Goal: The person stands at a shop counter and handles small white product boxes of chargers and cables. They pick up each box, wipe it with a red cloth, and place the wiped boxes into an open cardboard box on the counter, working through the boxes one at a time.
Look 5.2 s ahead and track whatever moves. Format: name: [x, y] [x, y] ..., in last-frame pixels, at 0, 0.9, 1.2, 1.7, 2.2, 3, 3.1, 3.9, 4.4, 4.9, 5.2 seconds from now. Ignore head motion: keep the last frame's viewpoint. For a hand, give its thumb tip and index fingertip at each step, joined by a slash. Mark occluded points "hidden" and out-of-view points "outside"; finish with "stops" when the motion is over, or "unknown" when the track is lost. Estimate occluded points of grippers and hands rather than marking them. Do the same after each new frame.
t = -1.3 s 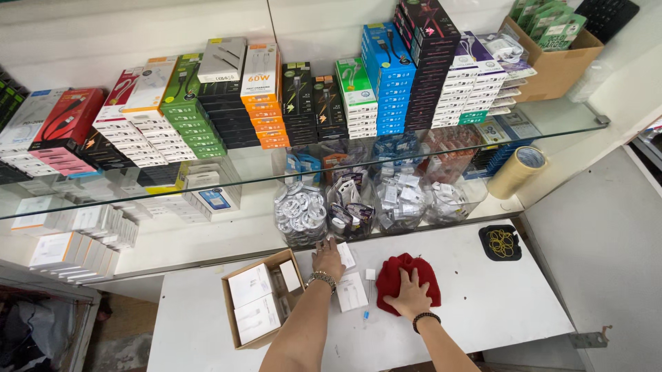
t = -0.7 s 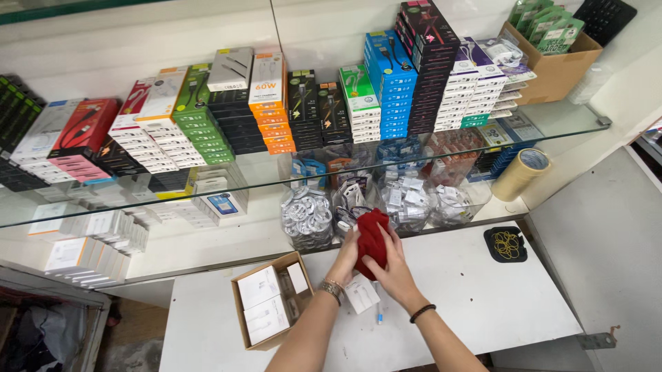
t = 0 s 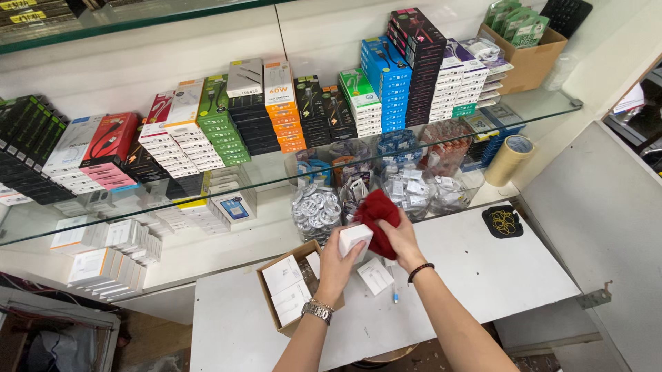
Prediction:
red cloth: [379, 219] [386, 241] [419, 261] [419, 260] [419, 260] [419, 260] [419, 260] [419, 263] [417, 261] [365, 246] [380, 227]
small white product box: [355, 241] [330, 230] [335, 248] [320, 268] [331, 276] hidden hidden [324, 288] [324, 288] [324, 288] hidden
small white product box: [375, 276] [375, 276] [375, 276] [375, 276] [375, 276] [375, 276] [375, 276] [375, 276] [374, 280] [361, 263] [351, 251]
left hand: [362, 245]/[352, 231] [326, 214]/[309, 217] [333, 245]/[321, 231] [322, 286]/[306, 250] [330, 300]/[319, 268] [333, 301]/[322, 282] [332, 301]/[324, 279] [383, 280]/[366, 250] [375, 295]/[356, 265] [345, 239]/[361, 235] [334, 242]/[351, 237]
right hand: [374, 219]/[378, 207] [391, 237]/[391, 230] [395, 239]/[415, 226] [324, 263]/[331, 240] [325, 265]/[329, 252] [345, 281]/[346, 283] [343, 284]/[345, 286] [399, 258]/[416, 227] [414, 269]/[426, 249] [363, 252]/[376, 230] [367, 229]/[375, 218]

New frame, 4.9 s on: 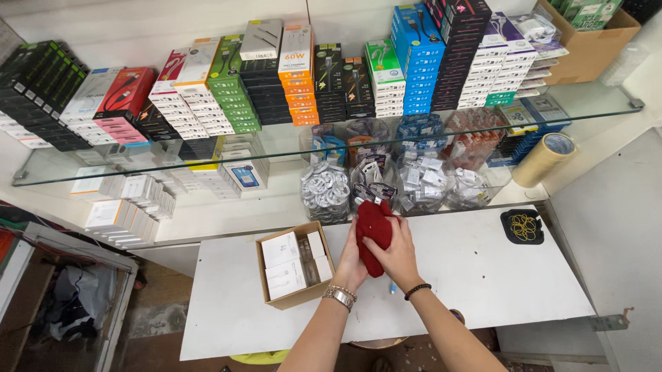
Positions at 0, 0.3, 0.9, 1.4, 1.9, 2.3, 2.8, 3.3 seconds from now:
red cloth: [372, 234] [390, 216] [367, 217] [385, 234] [419, 257] [419, 257] [419, 257] [418, 272]
small white product box: [364, 250] [355, 237] [351, 239] [330, 235] [286, 249] [287, 242] [277, 248] [277, 248]
left hand: [354, 222]/[371, 219] [342, 223]/[361, 221] [364, 240]/[361, 219] [328, 222]/[330, 218] [300, 244]/[298, 230] [296, 257]/[290, 231] [337, 244]/[329, 220] [389, 282]/[389, 276]
right hand: [370, 237]/[387, 217] [377, 215]/[387, 205] [370, 208]/[377, 195] [383, 227]/[393, 214] [311, 234]/[309, 218] [305, 242]/[308, 229] [354, 207]/[354, 201] [406, 287]/[413, 257]

